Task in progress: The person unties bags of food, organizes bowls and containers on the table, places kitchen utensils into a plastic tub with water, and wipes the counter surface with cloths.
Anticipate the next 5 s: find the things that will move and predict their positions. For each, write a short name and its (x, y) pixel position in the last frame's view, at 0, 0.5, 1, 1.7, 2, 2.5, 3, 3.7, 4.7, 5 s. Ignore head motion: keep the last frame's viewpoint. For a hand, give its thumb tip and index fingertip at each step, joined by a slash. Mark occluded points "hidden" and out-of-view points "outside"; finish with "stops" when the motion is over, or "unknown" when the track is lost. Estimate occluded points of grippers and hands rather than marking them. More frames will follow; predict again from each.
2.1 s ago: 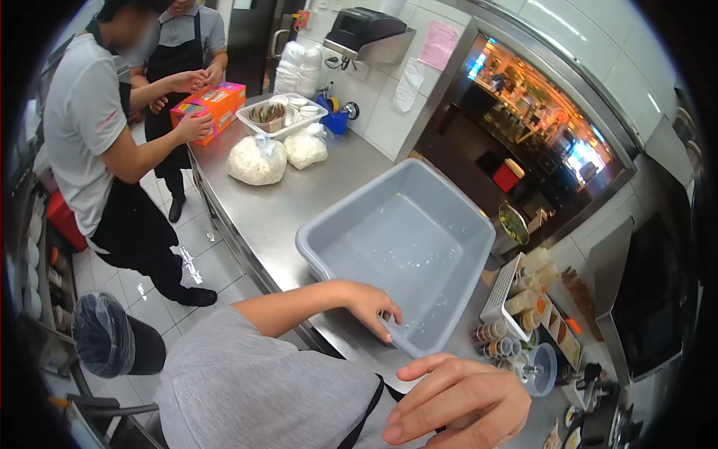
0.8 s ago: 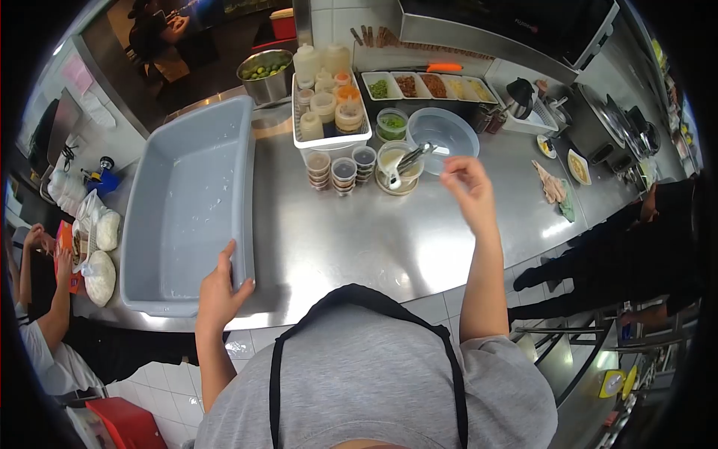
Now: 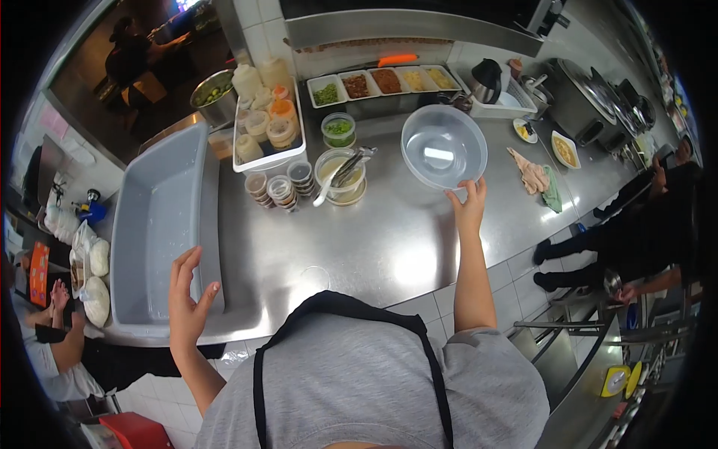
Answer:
large gray plastic tub: (164, 233) (164, 233) (164, 233) (164, 233) (164, 233) (164, 233) (161, 238) (180, 249) stops
clear plastic bowl: (443, 147) (515, 172) (536, 120) hidden hidden hidden hidden hidden hidden hidden
clear plastic cup with pale residue: (340, 174) (340, 174) (340, 174) (340, 174) (340, 174) (340, 174) (340, 174) (340, 174) (347, 192) (302, 199)
white spoon and metal tongs: (343, 173) (343, 173) (343, 173) (343, 173) (343, 173) (343, 173) (343, 173) (343, 173) (355, 195) (305, 202)
left hand: (218, 285)/(199, 250) (231, 288)/(218, 257) (267, 276)/(256, 246) (255, 287)/(243, 267) (250, 282)/(238, 264) (219, 270)/(198, 247) (214, 293)/(185, 273) (229, 311)/(198, 277) (332, 219)/(328, 208) (280, 238)/(273, 227)
right hand: (448, 190)/(461, 184) (502, 199)/(519, 197) (525, 139)/(533, 148) (502, 100)/(504, 108) (475, 100)/(477, 106) (474, 119)/(476, 120) (437, 131)/(440, 137) (305, 282)/(306, 278) (360, 216)/(365, 205) (351, 212)/(351, 190)

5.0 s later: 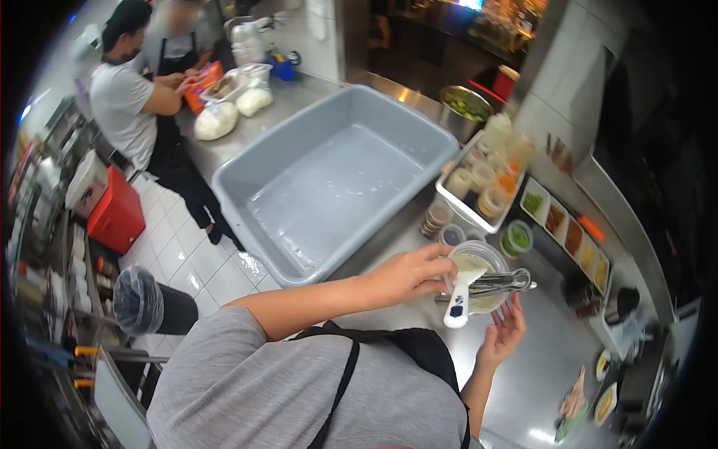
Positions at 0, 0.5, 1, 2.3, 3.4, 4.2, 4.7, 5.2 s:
clear plastic bowl: hidden hidden hidden hidden hidden (636, 333) (640, 348) (632, 370)
clear plastic cup with pale residue: (476, 277) (363, 140) (359, 143) (340, 159) (358, 138) (364, 138) stops
white spoon and metal tongs: (482, 287) (375, 132) (367, 137) (351, 149) (372, 130) (386, 134) (400, 138) (400, 138)
round beige lid: hidden (474, 290) (459, 271) (393, 178) (393, 178) hidden hidden hidden
left hand: (444, 291)/(449, 279) (349, 149)/(347, 136) (348, 150)/(345, 138) (324, 154)/(324, 146) (348, 126)/(345, 133) (529, 196)/(520, 167) (606, 349)/(622, 330) (590, 374)/(608, 359)
right hand: (492, 322)/(506, 308) (477, 286)/(488, 279) (480, 272)/(484, 274) (339, 146)/(354, 130) (392, 133)/(412, 118) (631, 347)/(635, 350) (617, 360)/(621, 357) (598, 395)/(604, 387)

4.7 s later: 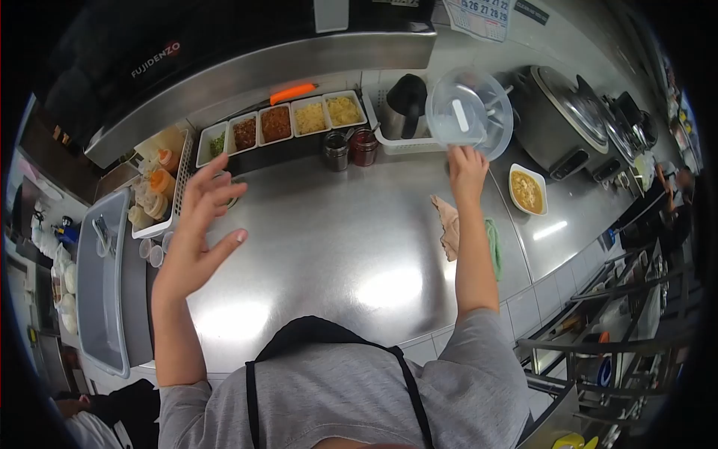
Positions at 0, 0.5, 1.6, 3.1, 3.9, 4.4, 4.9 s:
clear plastic bowl: (469, 116) (449, 157) (512, 229) hidden hidden hidden hidden
steel pot with white utensils: (497, 116) (497, 116) (497, 116) (497, 116) (500, 118) (497, 118) (515, 140)
left hand: (242, 232)/(241, 187) (269, 272)/(274, 231) (459, 277)/(508, 236) (365, 257)/(321, 207) (383, 230)/(374, 195) (380, 241)/(372, 211) (417, 225)/(415, 199)
right hand: (451, 156)/(451, 150) (430, 232)/(420, 219) (532, 272)/(552, 217) unknown

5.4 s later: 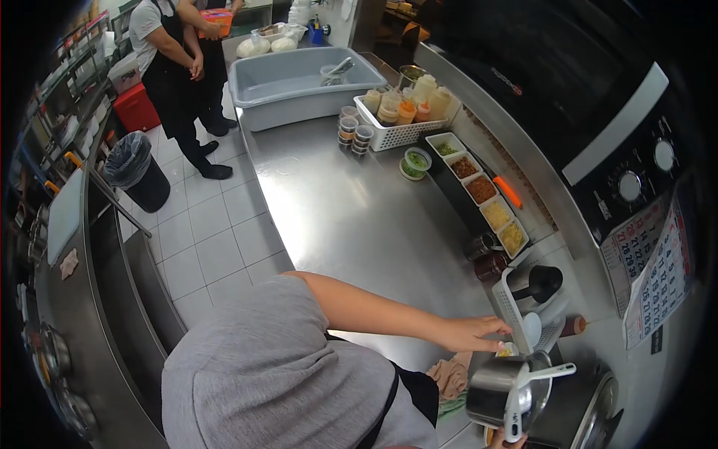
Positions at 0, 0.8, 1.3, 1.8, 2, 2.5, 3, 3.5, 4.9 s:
steel pot with white utensils: (508, 392) (309, 108) (278, 58) (292, 88) (294, 87) (283, 81) (283, 72) (295, 84) (283, 75)
clear cup of chopped green onions: (416, 163) (416, 163) (416, 163) (416, 163) (416, 163) (416, 163) (416, 163) (416, 163) (373, 199)
round beige lid: (411, 171) (411, 171) (411, 171) (411, 171) (411, 171) (411, 171) (411, 171) (411, 171) (360, 201)
left hand: (501, 348)/(509, 332) (285, 69)/(307, 78) (268, 44)/(275, 41) (279, 82)/(285, 78) (279, 80)/(285, 76) (274, 63)/(273, 60) (278, 53)/(276, 52) (275, 73)/(273, 71) (336, 212)/(342, 179)
right hand: (507, 426)/(516, 426) (332, 134)/(344, 135) (295, 70)/(303, 63) (291, 88)/(307, 85) (290, 96)/(305, 91) (321, 131)/(334, 128) (327, 155)/(342, 153) (317, 201)/(329, 205) (370, 209)/(373, 204)

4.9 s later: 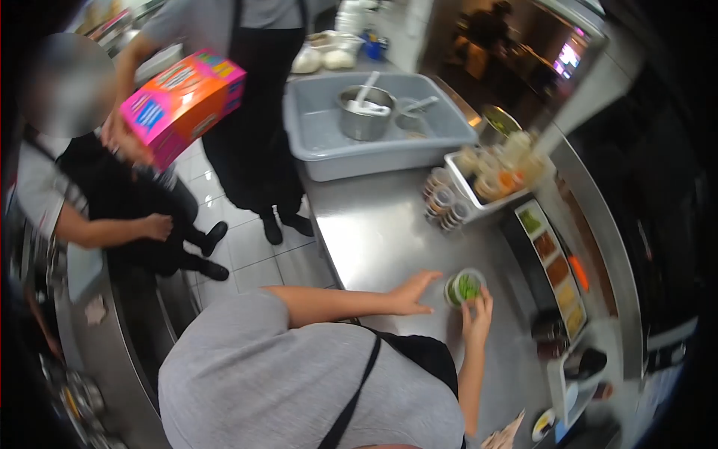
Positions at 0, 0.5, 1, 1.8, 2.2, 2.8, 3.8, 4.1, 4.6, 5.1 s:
clear cup of chopped green onions: (464, 288) (420, 301) (414, 221) (368, 104) (371, 98) (375, 89) (420, 259) (437, 257) stops
round beige lid: (454, 294) (428, 292) (390, 289) hidden hidden hidden (434, 323) (444, 326) (440, 325) (442, 247)
left hand: (431, 310)/(441, 272) (415, 326)/(423, 269) (416, 248)/(403, 182) (358, 112)/(388, 77) (372, 89)/(412, 85) (373, 102)/(383, 62) (416, 287)/(416, 233) (406, 117)/(405, 112) (344, 143)/(328, 136) (395, 233)/(401, 211)
right hand: (466, 305)/(470, 301) (419, 323)/(423, 319) (403, 229)/(410, 202) (367, 74)/(366, 91) (397, 77)/(381, 78) (373, 60)/(376, 74) (420, 345)/(436, 316) (427, 344)/(448, 320) (424, 334)/(445, 310) (428, 260)/(449, 253)

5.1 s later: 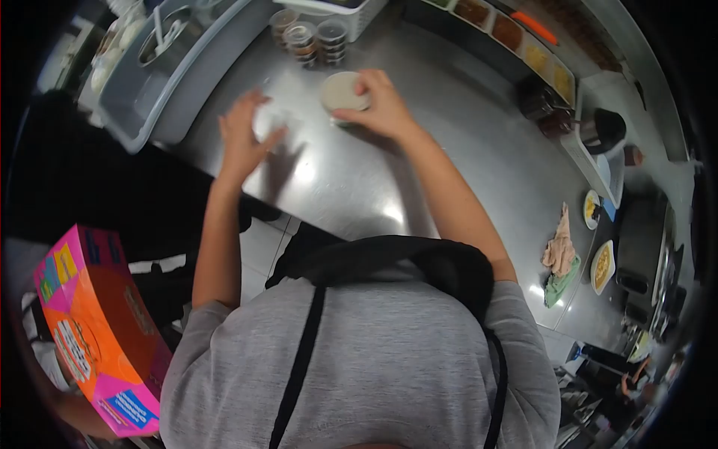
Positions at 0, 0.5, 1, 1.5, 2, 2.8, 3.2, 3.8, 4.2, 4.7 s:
clear cup of chopped green onions: (346, 103) (350, 117) (482, 217) (574, 257) (604, 267) (584, 258) stops
round beige lid: (344, 92) (370, 112) (503, 228) (584, 274) (609, 273) (591, 258) stops
white square bowl of soup: (602, 267) (602, 267) (602, 267) (602, 267) (602, 267) (602, 271) (604, 303) (607, 311) stops
left hand: (279, 125)/(263, 100) (317, 98)/(366, 101) (495, 242)/(526, 217) (588, 288)/(586, 247) (561, 277)/(595, 262) (513, 263)/(529, 248) (519, 255)/(538, 238) (526, 246)/(540, 229) (527, 245)/(541, 230) (517, 242)/(531, 229)
right hand: (340, 120)/(358, 93) (358, 149)/(365, 76) (532, 214)/(503, 188) (585, 296)/(604, 263) (606, 269)/(626, 270) (600, 295)/(596, 289) (596, 323)/(593, 318) (615, 318)/(614, 329) (607, 195)/(614, 186) (618, 210)/(618, 207)

